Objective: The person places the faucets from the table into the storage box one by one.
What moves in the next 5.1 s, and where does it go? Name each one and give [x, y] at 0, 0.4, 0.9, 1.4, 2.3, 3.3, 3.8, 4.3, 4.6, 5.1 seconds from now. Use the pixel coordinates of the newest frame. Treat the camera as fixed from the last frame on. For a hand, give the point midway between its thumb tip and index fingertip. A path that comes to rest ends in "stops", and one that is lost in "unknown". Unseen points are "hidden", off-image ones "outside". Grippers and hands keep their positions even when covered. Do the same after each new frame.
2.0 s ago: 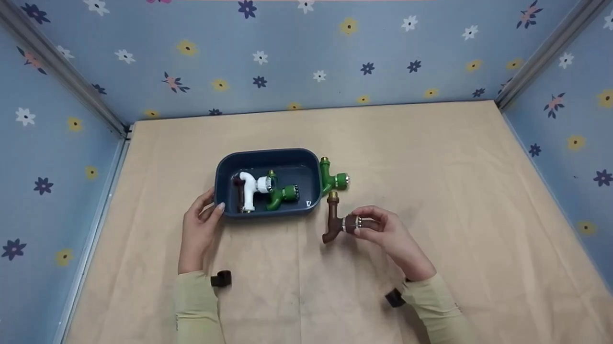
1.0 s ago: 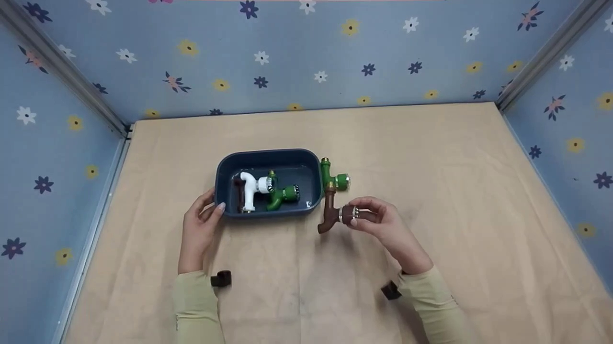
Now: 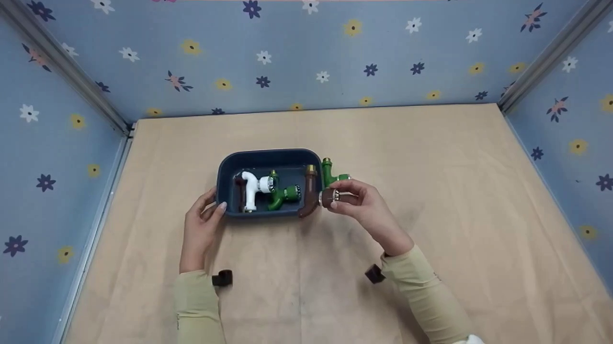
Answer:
brown faucet: [315, 199] [308, 194] [302, 193] [300, 192] [294, 193] [286, 192] [284, 193] [283, 192] [284, 193] [278, 196]
right hand: [322, 193] [315, 186] [310, 184] [306, 183] [298, 185] [287, 186] [285, 186] [290, 176] [293, 172] [296, 169]

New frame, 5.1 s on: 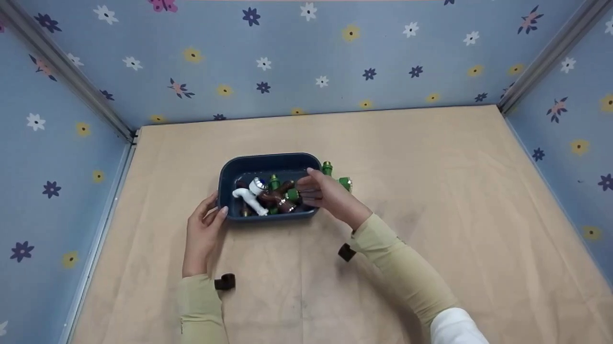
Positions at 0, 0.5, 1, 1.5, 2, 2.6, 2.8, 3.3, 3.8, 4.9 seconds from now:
right hand: [297, 173] [296, 173] [299, 171] [306, 173] [317, 172] [329, 167] [333, 167] [344, 167] [351, 167] [350, 168]

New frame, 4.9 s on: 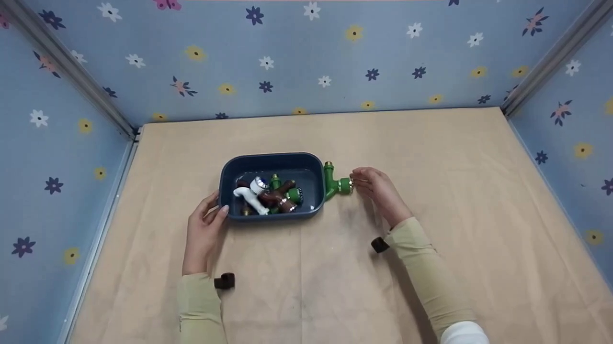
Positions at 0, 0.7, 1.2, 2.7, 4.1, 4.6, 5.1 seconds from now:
right hand: [351, 168] [349, 169] [346, 173] [344, 178] [352, 181] [356, 178] [355, 175]

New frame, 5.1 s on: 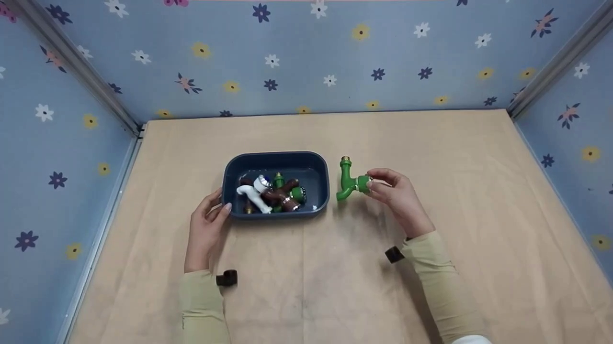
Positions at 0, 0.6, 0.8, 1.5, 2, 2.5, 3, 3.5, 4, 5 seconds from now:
green faucet: [350, 183] [345, 182] [342, 182] [329, 184] [324, 185] [319, 186] [317, 187] [316, 189] [313, 190] [301, 190]
right hand: [360, 175] [355, 174] [353, 175] [339, 176] [333, 176] [329, 176] [328, 177] [325, 177] [321, 177] [306, 174]

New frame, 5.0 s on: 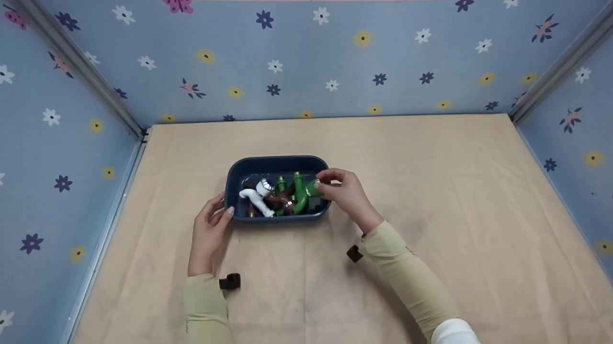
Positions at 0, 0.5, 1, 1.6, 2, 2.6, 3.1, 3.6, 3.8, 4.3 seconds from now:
right hand: [309, 178] [306, 177] [313, 169] [318, 166] [321, 166] [323, 170] [324, 171] [333, 176] [339, 181] [359, 201]

